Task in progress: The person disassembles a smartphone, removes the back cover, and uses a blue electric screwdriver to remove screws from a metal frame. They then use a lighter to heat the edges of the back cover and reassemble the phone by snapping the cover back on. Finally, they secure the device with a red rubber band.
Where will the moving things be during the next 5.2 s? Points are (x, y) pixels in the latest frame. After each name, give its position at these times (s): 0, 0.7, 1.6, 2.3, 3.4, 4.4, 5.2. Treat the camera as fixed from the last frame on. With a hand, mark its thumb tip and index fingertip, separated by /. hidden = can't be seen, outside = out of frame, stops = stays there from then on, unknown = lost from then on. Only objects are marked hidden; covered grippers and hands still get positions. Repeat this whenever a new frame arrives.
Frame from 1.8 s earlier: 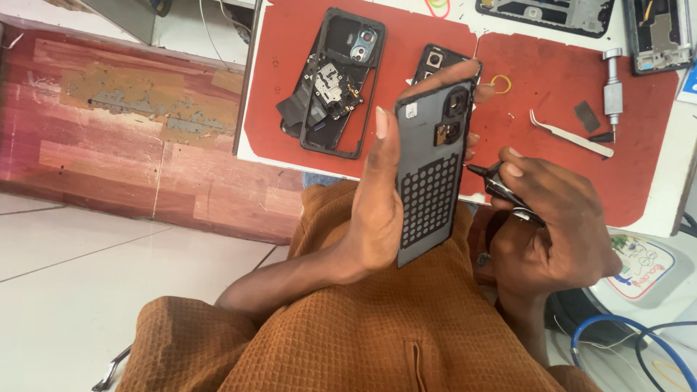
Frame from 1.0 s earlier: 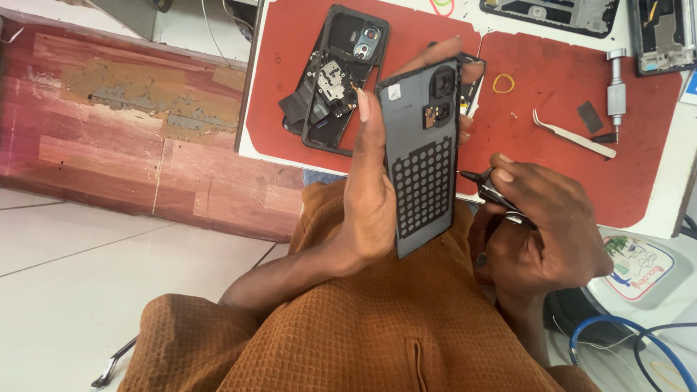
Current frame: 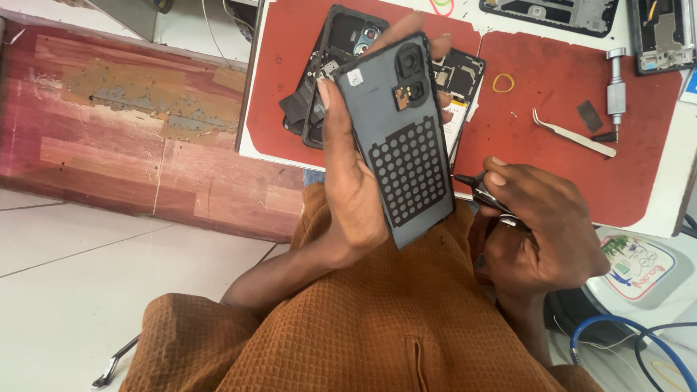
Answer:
teal phone back cover with gray inside: (397, 139) (385, 127) (371, 117) (361, 114) (353, 112) stops
black glue tube: (493, 198) (493, 201) (489, 204) (483, 206) (461, 220) (443, 232) (479, 247)
left hand: (314, 92)/(402, 57) (294, 86)/(384, 37) (276, 80)/(362, 32) (261, 92)/(347, 47) (250, 95)/(345, 60) (250, 108)/(336, 66) (247, 105)/(320, 51)
right hand: (509, 195)/(500, 172) (509, 202)/(498, 175) (497, 191)/(494, 181) (496, 198)/(489, 182) (462, 206)/(461, 199) (439, 224)/(444, 210) (476, 244)/(492, 217)

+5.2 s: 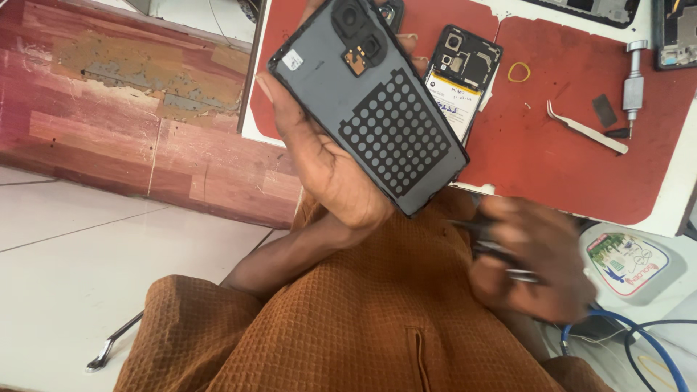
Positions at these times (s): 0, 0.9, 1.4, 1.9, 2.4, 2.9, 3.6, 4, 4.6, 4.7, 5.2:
teal phone back cover with gray inside: (369, 103) (430, 142) (433, 131) (427, 137) (425, 140) (422, 140) (419, 137) (417, 134) (412, 128) stops
black glue tube: (495, 246) (472, 190) (460, 175) (455, 187) (451, 191) (451, 193) (445, 200) stops
left hand: (261, 87)/(342, 33) (340, 138)/(443, 78) (360, 142)/(450, 82) (356, 142)/(450, 85) (348, 145)/(445, 78) (342, 145)/(440, 71) (327, 141)/(429, 68) (323, 139)/(423, 65) (313, 132)/(409, 62) (311, 130)/(407, 61) (315, 114)/(411, 59)
right hand: (493, 242)/(513, 216) (457, 181)/(488, 139) (472, 180)/(473, 132) (467, 177)/(459, 136) (449, 182)/(453, 138) (463, 191)/(458, 156) (456, 198)/(454, 158) (454, 195)/(452, 161) (457, 196)/(449, 166) stops

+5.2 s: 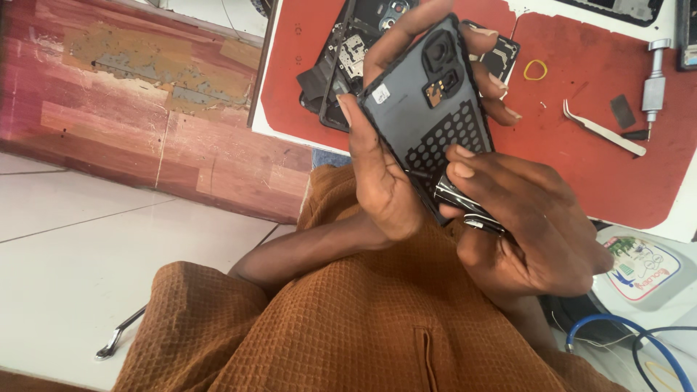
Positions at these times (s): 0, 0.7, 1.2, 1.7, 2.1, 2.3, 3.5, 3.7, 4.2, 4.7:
teal phone back cover with gray inside: (428, 119) (425, 115) (418, 108) (411, 101) (402, 94) (398, 92) (371, 75) (375, 77) (400, 95) (458, 188)
black glue tube: (461, 201) (461, 207) (462, 207) (464, 206) (466, 204) (465, 204) (471, 207) (464, 202) (478, 192) (573, 100)
left hand: (331, 109)/(429, 55) (324, 101)/(423, 53) (311, 88)/(410, 39) (303, 83)/(396, 24) (296, 77)/(384, 25) (290, 75)/(381, 26) (259, 66)/(377, 23) (266, 68)/(386, 27) (293, 76)/(383, 30) (440, 178)/(524, 90)
right hand: (471, 194)/(468, 164) (469, 197)/(469, 172) (469, 196)/(468, 175) (469, 197)/(468, 171) (475, 197)/(471, 171) (477, 197)/(471, 171) (468, 196)/(476, 173) (470, 196)/(471, 170) (481, 185)/(495, 158) (577, 140)/(586, 102)

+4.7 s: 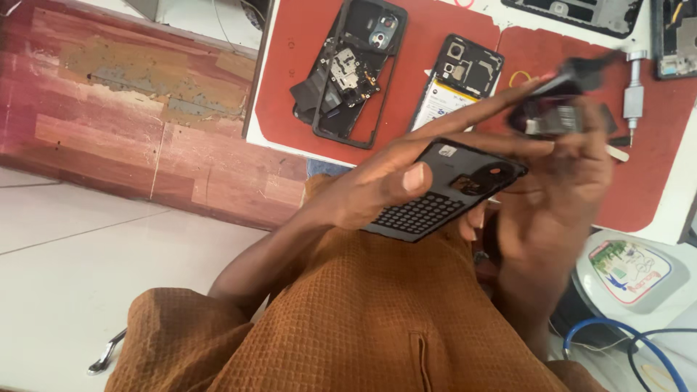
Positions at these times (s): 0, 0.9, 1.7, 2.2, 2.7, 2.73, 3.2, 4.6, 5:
teal phone back cover with gray inside: (441, 193) (422, 134) (431, 158) (432, 159) (431, 158) (432, 158) (433, 160) (539, 142) (643, 143)
black glue tube: (555, 103) (502, 82) (511, 122) (510, 124) (510, 125) (510, 125) (504, 138) (601, 45) (601, 45)
small black glue cap: (620, 140) hidden (579, 81) (579, 82) (567, 86) (558, 89) (533, 82) (658, 33) (658, 33)
left hand: (419, 184)/(506, 94) (396, 47)/(481, 89) (421, 78)/(494, 126) (418, 79)/(495, 112) (419, 78)/(493, 113) (420, 77)/(493, 115) (429, 80)/(501, 116) (428, 4)/outside (492, 53)/(474, 38)
right hand: (561, 143)/(569, 105) (641, 157)/(638, 145) (597, 79)/(591, 62) (595, 81)/(589, 67) (579, 86)/(579, 71) (573, 88)/(574, 74) (515, 128)/(550, 66) (636, 178)/(518, 146) (642, 206)/(610, 131)

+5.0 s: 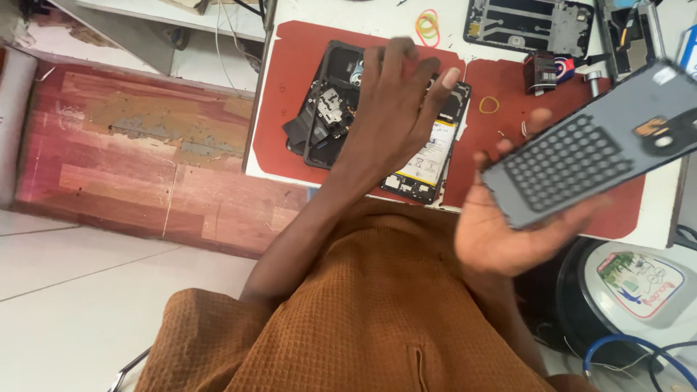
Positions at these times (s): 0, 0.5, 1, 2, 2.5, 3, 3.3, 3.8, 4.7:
teal phone back cover with gray inside: (597, 146) (550, 152) (555, 147) (546, 146) (523, 129) (493, 112) (453, 126) (428, 134) (426, 136)
smartphone body with battery: (433, 145) (423, 140) (420, 129) (425, 133) (422, 133) (415, 133) (408, 135) (412, 136) (413, 138)
left hand: (450, 79)/(436, 67) (433, 86)/(426, 60) (380, 87)/(421, 56) (384, 88)/(448, 74) (374, 87)/(434, 57) (361, 87)/(419, 55) (361, 89)/(409, 60) (363, 96)/(413, 57) (377, 101)/(422, 68)
right hand: (605, 203)/(567, 138) (507, 209)/(513, 137) (517, 209)/(518, 134) (498, 204)/(511, 130) (491, 163)/(544, 112) (481, 156)/(508, 109) (433, 163)/(482, 111) (401, 169)/(460, 118) (393, 174)/(455, 122)

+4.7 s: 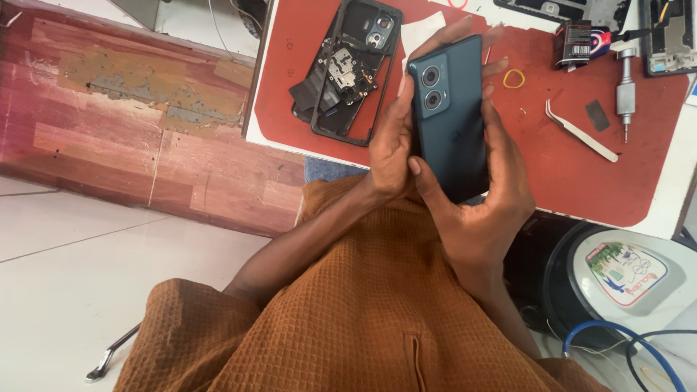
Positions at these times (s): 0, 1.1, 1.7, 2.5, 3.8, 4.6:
teal phone back cover with gray inside: (452, 120) (456, 123) (457, 126) (480, 148) (498, 173) (468, 165)
smartphone body with battery: (450, 120) (455, 123) (457, 126) (480, 148) (498, 173) (468, 165)
left hand: (402, 76)/(453, 44) (415, 84)/(467, 35) (438, 103)/(465, 28) (452, 106)/(475, 102) (476, 148)/(494, 147) (440, 101)/(466, 118)
right hand: (411, 159)/(487, 107) (412, 166)/(487, 114) (415, 167)/(487, 109) (499, 149)/(512, 130) (524, 152)/(525, 146) (530, 115)/(491, 125)

